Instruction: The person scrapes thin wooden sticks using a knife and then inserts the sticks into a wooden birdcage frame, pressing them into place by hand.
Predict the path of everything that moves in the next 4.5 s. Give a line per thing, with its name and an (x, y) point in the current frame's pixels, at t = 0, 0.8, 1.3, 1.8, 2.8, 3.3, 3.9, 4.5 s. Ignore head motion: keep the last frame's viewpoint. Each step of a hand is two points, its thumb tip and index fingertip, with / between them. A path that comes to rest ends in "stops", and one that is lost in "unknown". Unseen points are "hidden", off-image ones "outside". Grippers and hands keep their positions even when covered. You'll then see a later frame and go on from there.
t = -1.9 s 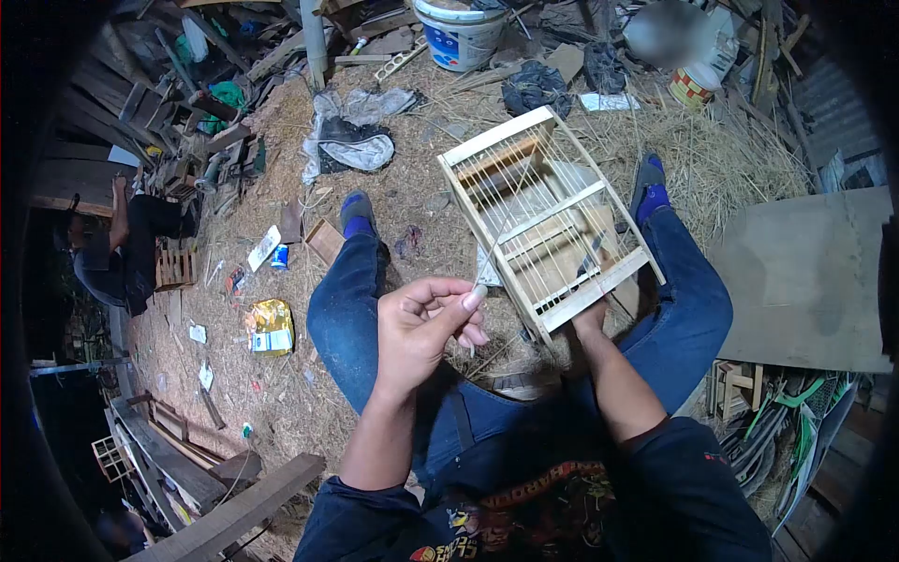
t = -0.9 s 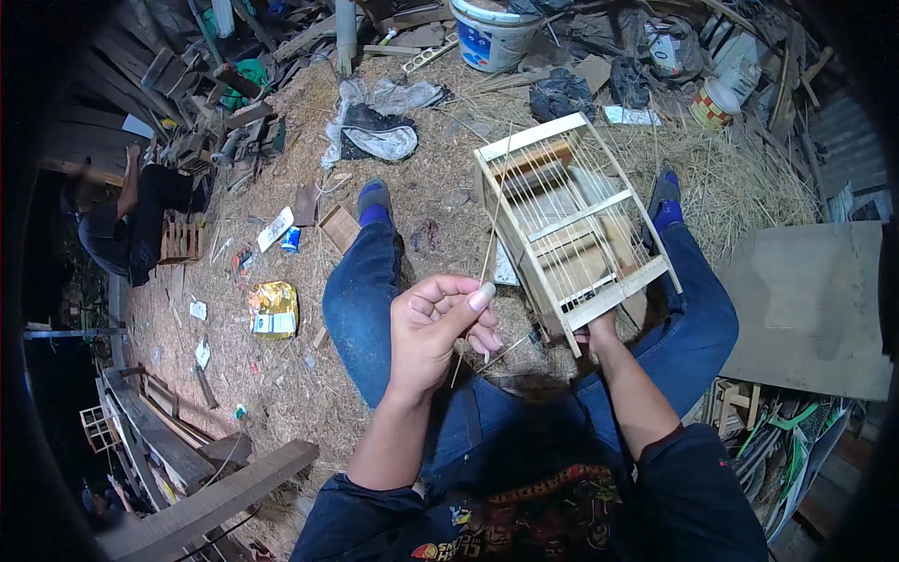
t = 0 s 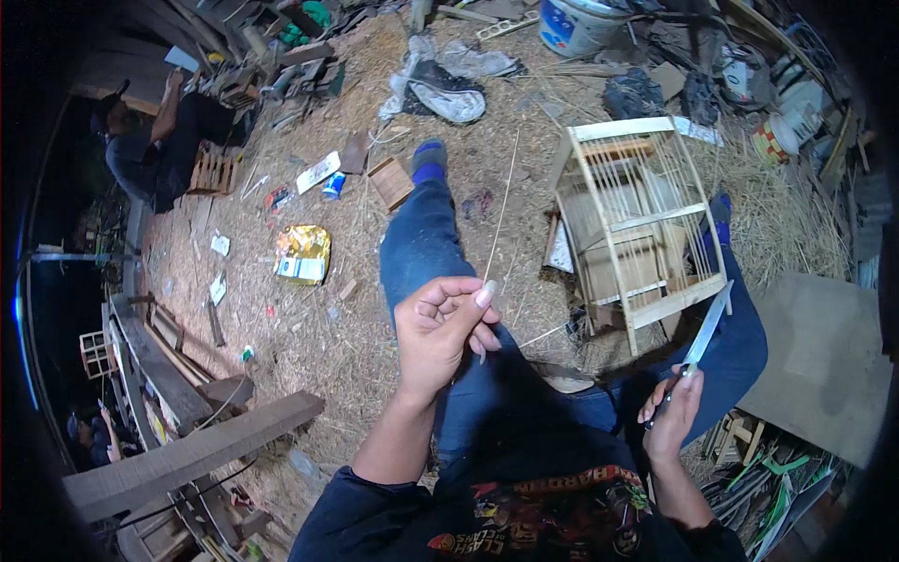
thin wooden stick: (494, 246) (419, 285) (422, 281) (427, 279) (432, 279) stops
knife: (690, 362) (447, 294) (443, 293) (446, 286) (451, 287) (454, 285) (458, 273) (454, 280)
left hand: (482, 292)/(483, 285) (418, 299)/(419, 303) (421, 300)/(423, 301) (425, 297)/(426, 298) (432, 292)/(430, 292) stops
right hand: (687, 374)/(672, 368) (478, 312)/(448, 292) (485, 307)/(441, 290) (488, 303)/(445, 284) (494, 302)/(453, 279) (497, 304)/(455, 282) (498, 295)/(458, 274) (491, 296)/(454, 277)

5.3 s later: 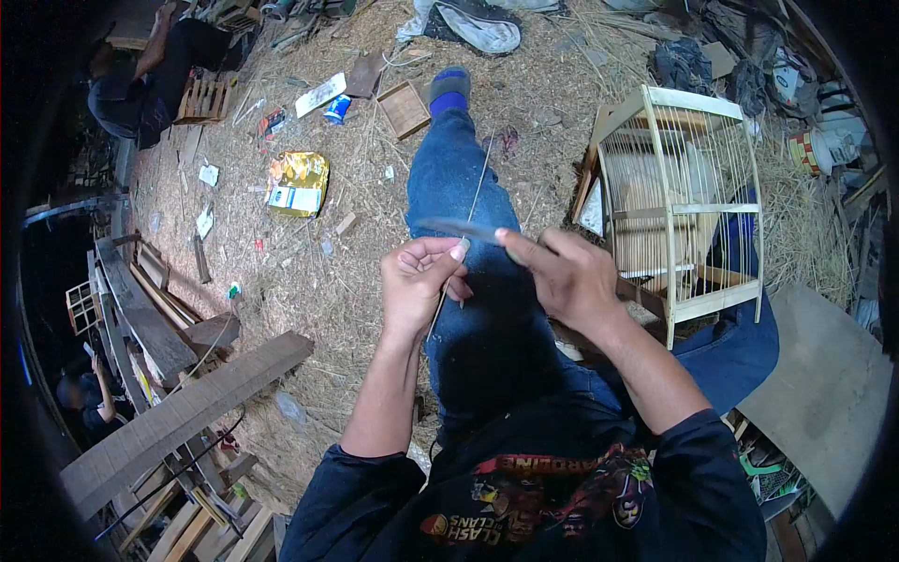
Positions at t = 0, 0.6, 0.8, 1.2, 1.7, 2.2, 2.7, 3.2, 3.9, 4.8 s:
knife: (496, 235) (512, 221) (499, 239) (495, 249) (495, 247) (504, 234) (494, 253) (502, 241) stops

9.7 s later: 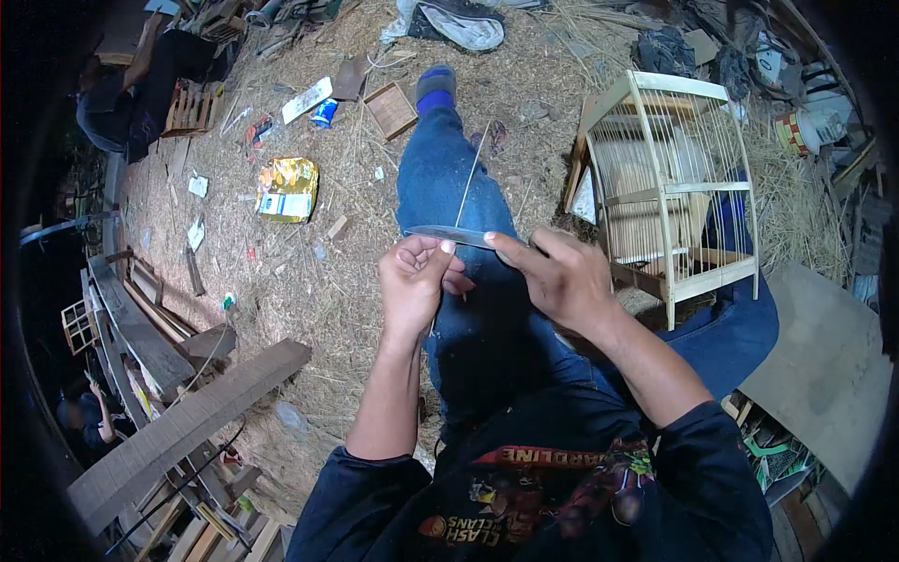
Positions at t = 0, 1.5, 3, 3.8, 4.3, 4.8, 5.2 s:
thin wooden stick: (457, 225) (457, 226) (469, 265) (453, 219) stops
knife: (485, 240) (493, 232) (502, 198) (482, 222) (490, 208) (491, 219) (492, 219)
left hand: (450, 239)/(452, 245) (452, 239)/(455, 241) (468, 268)/(475, 265) (451, 229)/(458, 236) stops
right hand: (533, 256)/(495, 236) (532, 252)/(502, 232) (482, 211)/(473, 225) (514, 240)/(491, 223) (516, 233)/(493, 213) (522, 235)/(500, 219) (524, 239)/(502, 217)

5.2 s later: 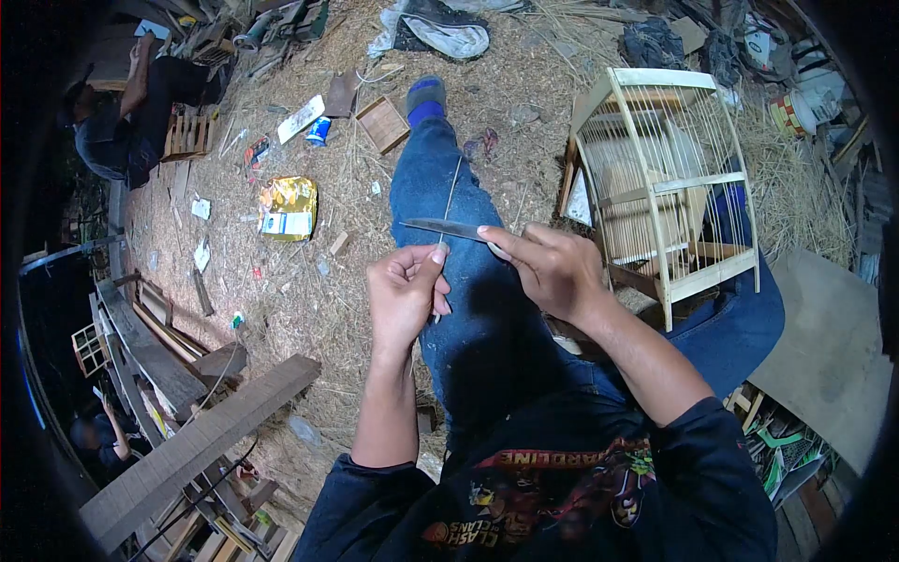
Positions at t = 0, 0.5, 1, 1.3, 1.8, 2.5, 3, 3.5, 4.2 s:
thin wooden stick: (441, 237) (444, 240) (443, 242) (442, 244) (441, 247) (443, 257) (540, 266) (579, 256) (596, 248)
knife: (478, 233) (490, 219) (493, 226) (491, 234) (496, 226) (531, 202) (602, 225) (613, 212) (652, 226)
left hand: (442, 248)/(447, 254) (444, 252)/(447, 257) (443, 256)/(447, 258) (442, 257)/(446, 259) (441, 261)/(445, 265) (442, 272)/(447, 277) (539, 276)/(545, 278) (574, 267)/(582, 268) (599, 254)/(603, 257)
right hand: (511, 250)/(487, 230) (515, 243)/(492, 224) (513, 251)/(490, 232) (516, 249)/(491, 229) (512, 246)/(488, 233) (542, 217)/(526, 192) (583, 253)/(577, 221) (574, 233)/(591, 204) (564, 250)/(576, 229)

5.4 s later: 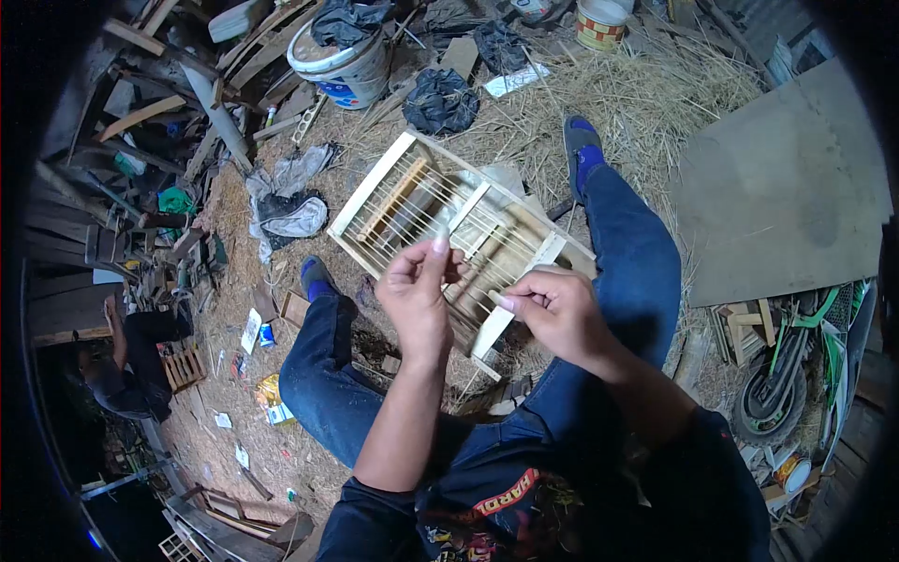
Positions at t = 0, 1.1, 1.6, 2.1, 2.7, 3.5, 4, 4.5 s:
thin wooden stick: (468, 277) (523, 219) (522, 218) (515, 214) (514, 220) (508, 218) (501, 214) (493, 197)
left hand: (437, 238)/(441, 241) (391, 158)/(384, 156) (391, 159)/(385, 157) (394, 157)/(385, 156) (397, 160)/(391, 154) (398, 161)/(393, 155) (398, 163)/(394, 153) (403, 164)/(402, 155)
right hand: (505, 302)/(507, 298) (555, 236)/(557, 236) (554, 234)/(557, 238) (546, 228)/(548, 232) (544, 237)/(552, 236) (538, 236)/(547, 238) (527, 225)/(533, 229) (506, 204)/(510, 203)

